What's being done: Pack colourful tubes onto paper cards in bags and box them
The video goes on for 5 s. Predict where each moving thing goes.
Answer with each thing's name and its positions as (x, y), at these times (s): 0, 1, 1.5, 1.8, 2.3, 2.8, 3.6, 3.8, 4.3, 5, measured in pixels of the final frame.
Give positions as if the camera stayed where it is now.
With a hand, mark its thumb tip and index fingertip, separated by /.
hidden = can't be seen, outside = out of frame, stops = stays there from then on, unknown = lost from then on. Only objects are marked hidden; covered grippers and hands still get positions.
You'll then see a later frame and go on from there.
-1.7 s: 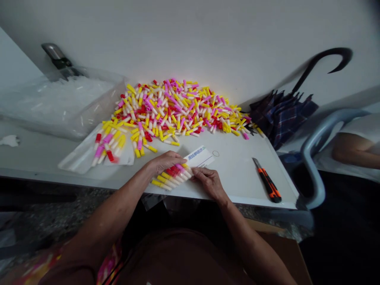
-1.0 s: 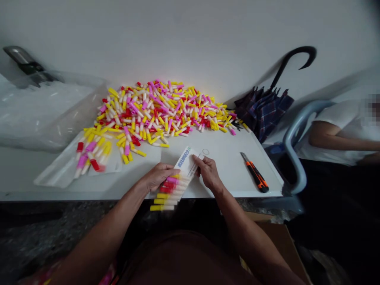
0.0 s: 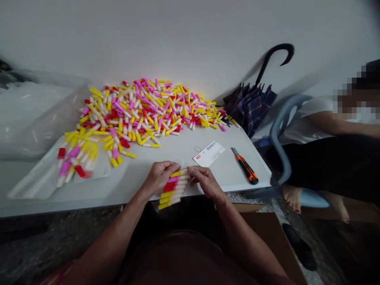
clear bag filled with colourful tubes: (174, 188) (275, 213) (281, 247) (276, 235) (282, 238) (239, 211) (184, 192) (188, 185) (185, 174) (186, 173)
left hand: (180, 165)/(180, 171) (216, 176)/(211, 177) (208, 176)/(203, 175) (207, 176)/(204, 175) (215, 182)/(210, 177) (256, 206)/(249, 196) (188, 170)/(182, 170) (186, 188)/(187, 185) (172, 185)/(174, 186) (174, 189)/(180, 199)
right hand: (187, 169)/(184, 177) (319, 212)/(311, 224) (292, 247)/(285, 254) (312, 251)/(304, 256) (299, 240)/(296, 253) (298, 195)/(283, 201) (194, 167)/(192, 178) (200, 163)/(197, 170) (202, 158)/(198, 163) (203, 158)/(201, 164)

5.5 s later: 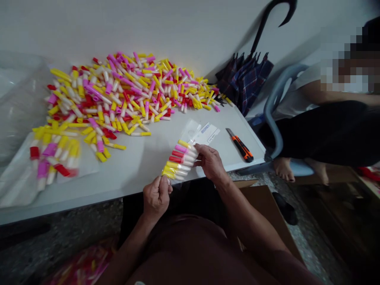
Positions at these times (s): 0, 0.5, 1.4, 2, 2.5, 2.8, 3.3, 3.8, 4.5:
clear bag filled with colourful tubes: (180, 161) (181, 166) (187, 153) (192, 143) (172, 162) (171, 162) (169, 168) (170, 170) (182, 160)
left hand: (169, 177)/(170, 189) (167, 179)/(171, 195) (157, 169)/(157, 170) (160, 137)/(161, 134) (173, 139)/(173, 141) (173, 144)/(173, 143) (170, 151)/(172, 150) (165, 150)/(167, 156) (183, 160)/(181, 147)

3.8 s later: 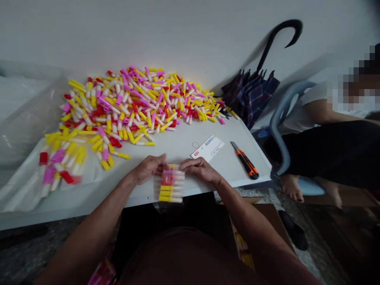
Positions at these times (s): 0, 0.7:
clear bag filled with colourful tubes: (172, 184) (185, 175)
left hand: (168, 163)/(170, 168) (186, 176)/(185, 161)
right hand: (185, 170)/(180, 169) (193, 173)/(190, 171)

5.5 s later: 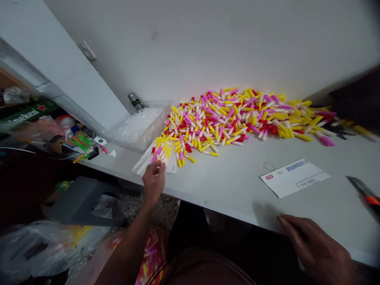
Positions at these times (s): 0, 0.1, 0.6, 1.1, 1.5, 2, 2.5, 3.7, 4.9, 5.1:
empty clear plastic bag: hidden hidden hidden hidden hidden hidden (154, 120) (240, 196) (245, 200) (241, 200)
left hand: (163, 163)/(161, 163) (152, 163)/(150, 162) (173, 163)/(168, 166) (166, 162)/(165, 164) (168, 163)/(166, 166) (166, 162)/(166, 166) (151, 120)/(142, 125) (236, 193)/(235, 188) (251, 200)/(252, 203) (249, 199)/(249, 201)
right hand: (285, 227)/(280, 218) (273, 216)/(270, 210) (274, 213)/(272, 209) (273, 211)/(272, 207) (273, 211)/(272, 207) (273, 211)/(271, 207) (273, 211)/(271, 208) (253, 207)/(253, 199) (275, 208)/(280, 197) (303, 178)/(327, 166)

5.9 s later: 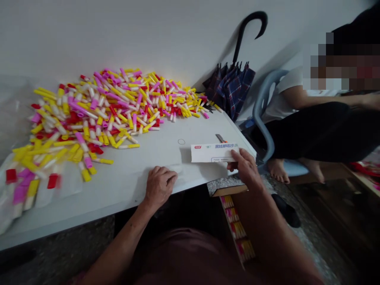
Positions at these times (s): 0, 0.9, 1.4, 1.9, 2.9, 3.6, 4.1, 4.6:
white printed paper card: (215, 153) (213, 168) (208, 173) (208, 173) (204, 172) (179, 166) (175, 168) (173, 170)
empty clear plastic bag: (166, 176) (161, 176) (160, 176) (160, 177) (160, 178) (156, 178) (152, 177) (151, 177)
left hand: (176, 176)/(178, 176) (176, 174)/(176, 177) (175, 175)/(176, 176) (176, 175)/(176, 176) (176, 175)/(177, 177) (171, 170)/(171, 173) (166, 170)/(168, 174) (166, 170)/(168, 172)
right hand: (231, 150)/(230, 155) (232, 170)/(229, 170) (227, 172)/(225, 172) (226, 171)/(223, 171) (222, 168)/(220, 169) (188, 161)/(188, 156) (182, 164)/(187, 157) (184, 114)/(191, 105)

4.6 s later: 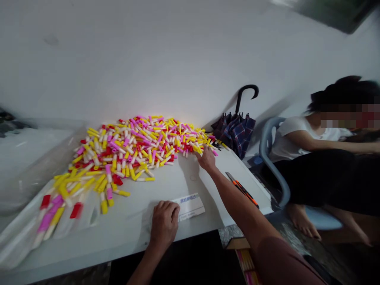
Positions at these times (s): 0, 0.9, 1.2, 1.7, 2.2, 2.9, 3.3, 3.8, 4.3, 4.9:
white printed paper card: (185, 208) (186, 207) (186, 207) (186, 207) (186, 207) (185, 209) (184, 209) (184, 209) (185, 209) (180, 202)
yellow and white tube: hidden (200, 173) (210, 187) (217, 187) (210, 192) (189, 210) (184, 207) (181, 209) (180, 212) hidden
right hand: (196, 152)/(203, 145) (203, 176)/(202, 174) (214, 191)/(213, 189) (219, 188)/(219, 189) (208, 192)/(208, 193) (194, 213)/(192, 209) (193, 211)/(189, 210) (190, 215)/(187, 215) (187, 220)/(182, 220) (181, 215)/(182, 217)

